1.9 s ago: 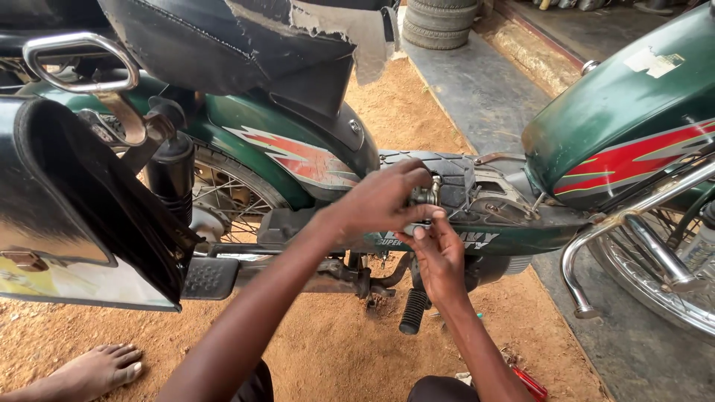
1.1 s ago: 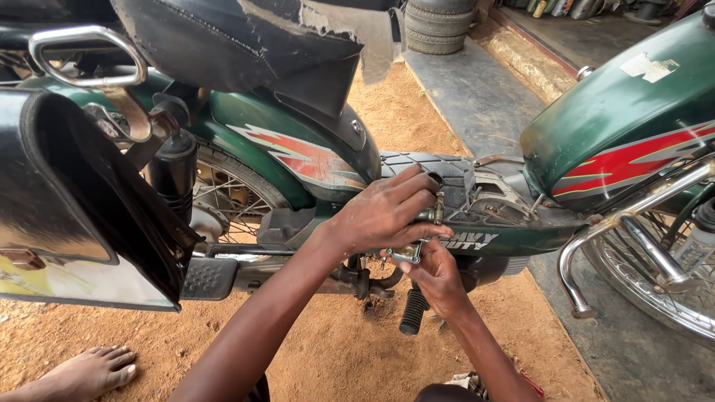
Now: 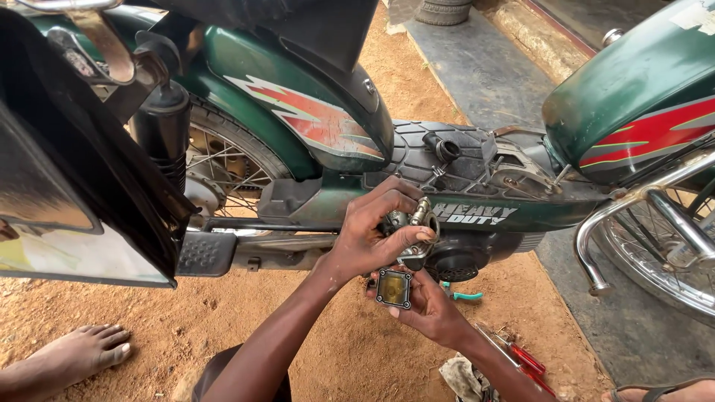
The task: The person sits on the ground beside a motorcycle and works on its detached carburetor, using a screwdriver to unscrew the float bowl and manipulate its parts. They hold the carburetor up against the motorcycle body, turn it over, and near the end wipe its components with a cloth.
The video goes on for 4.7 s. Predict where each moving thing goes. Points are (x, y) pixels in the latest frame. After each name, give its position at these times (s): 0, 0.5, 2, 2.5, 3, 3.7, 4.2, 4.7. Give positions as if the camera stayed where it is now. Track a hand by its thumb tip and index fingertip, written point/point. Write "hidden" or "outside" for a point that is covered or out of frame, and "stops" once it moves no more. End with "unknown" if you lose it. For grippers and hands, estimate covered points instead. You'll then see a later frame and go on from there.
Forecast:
metal carburetor body: (410, 229) (391, 215) (389, 277) (382, 268) (380, 232) (382, 231) (397, 247) (401, 255)
square carburetor float bowl: (393, 288) (400, 291) (439, 264) (438, 230) (441, 249) (446, 251) (434, 194) (414, 144)
left hand: (431, 237)/(410, 212) (404, 211)/(390, 203) (382, 244)/(393, 260) (369, 243)/(384, 253) (366, 218)/(380, 219) (368, 215)/(384, 216) (382, 231)/(399, 234) (389, 239)/(406, 243)
right hand: (390, 311)/(387, 267) (396, 313)/(402, 274) (433, 291)/(436, 247) (435, 253)/(437, 213) (438, 274)/(438, 235) (442, 277)/(443, 237) (425, 216)/(438, 178) (405, 159)/(426, 132)

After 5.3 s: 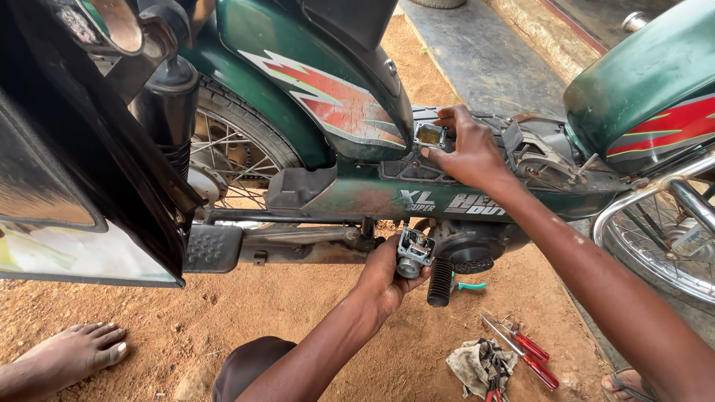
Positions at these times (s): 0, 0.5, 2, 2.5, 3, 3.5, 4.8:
metal carburetor body: (414, 251) (411, 250) (411, 253) (421, 261) (436, 267) (439, 288) (423, 275)
dirty striped cloth: (479, 365) (479, 365) (467, 359) (485, 364) (514, 351) (524, 324) (458, 297)
left hand: (400, 236)/(417, 240) (398, 236)/(414, 238) (402, 232)/(417, 239) (410, 238)/(425, 246) (430, 237)/(443, 255) (445, 254)/(448, 269) (430, 243)/(433, 260)
right hand: (425, 153)/(444, 112) (426, 157)/(442, 112) (466, 358)/(470, 334) (510, 343)/(508, 334) (549, 331)/(543, 328) (537, 314)/(541, 298) (452, 281)/(450, 269)

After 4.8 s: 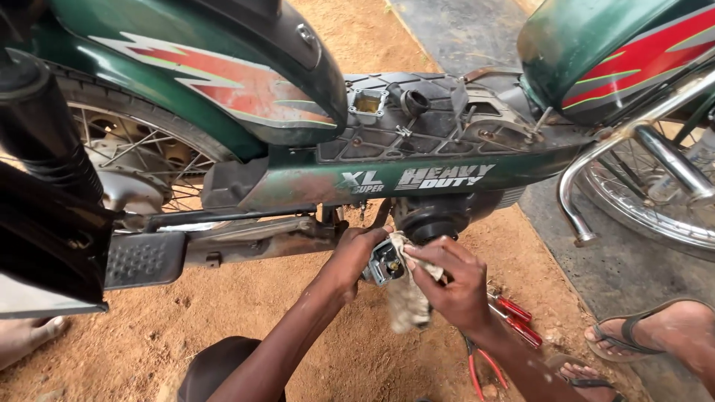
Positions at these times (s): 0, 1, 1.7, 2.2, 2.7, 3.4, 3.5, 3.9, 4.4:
metal carburetor body: (385, 262) (394, 245) (390, 249) (392, 243) (375, 246) (335, 233) (320, 226) (293, 217) (290, 223)
dirty striped cloth: (410, 290) (391, 292) (410, 295) (402, 287) (404, 297) (391, 272) (386, 266) (369, 257) (364, 260)
left hand: (390, 228)/(396, 245) (374, 218)/(390, 233) (377, 228)/(402, 232) (380, 233)/(407, 230) (373, 235)/(391, 233) (330, 225)/(346, 213) (317, 221)/(331, 208) (285, 210)/(294, 198) (278, 211)/(287, 205)
right hand: (414, 267)/(409, 255) (406, 288)/(404, 283) (445, 279)/(445, 270) (401, 281)/(405, 272) (419, 279)/(418, 277) (475, 287)/(482, 278) (491, 299)/(497, 278) (497, 318)/(492, 293) (479, 294)/(483, 285)

